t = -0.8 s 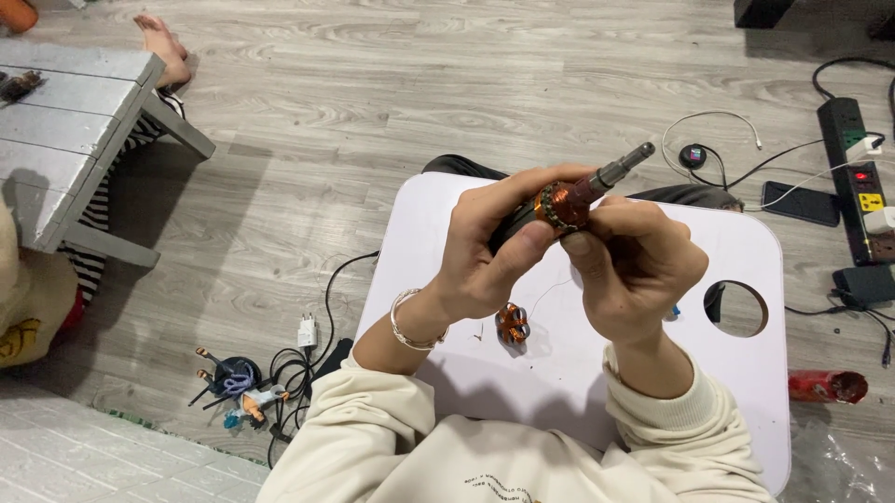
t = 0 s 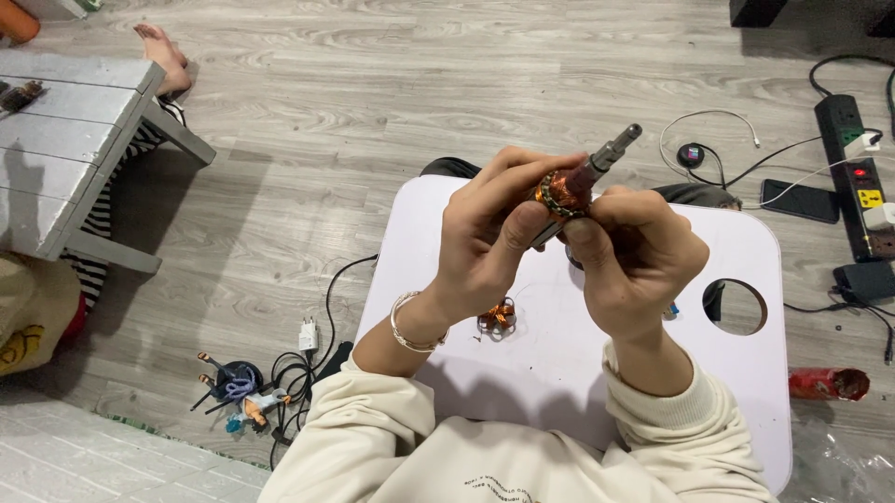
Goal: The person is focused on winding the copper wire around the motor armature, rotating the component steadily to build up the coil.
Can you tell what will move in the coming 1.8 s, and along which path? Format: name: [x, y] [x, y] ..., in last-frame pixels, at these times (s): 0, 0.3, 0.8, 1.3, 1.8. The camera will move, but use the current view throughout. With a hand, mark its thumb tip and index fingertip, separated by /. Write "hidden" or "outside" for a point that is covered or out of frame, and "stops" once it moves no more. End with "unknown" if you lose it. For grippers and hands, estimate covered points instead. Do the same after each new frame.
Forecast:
motor armature with copper windings and steel shaft: [569, 190] [561, 197] [558, 206] [555, 206] [566, 199]
left hand: [534, 204]/[573, 156] [520, 210]/[567, 166] [540, 230]/[576, 170] [522, 218]/[573, 169] [541, 222]/[572, 152]
right hand: [579, 213]/[579, 228] [568, 218]/[571, 232] [566, 229]/[569, 239] [571, 240]/[582, 239] [581, 238]/[591, 229]

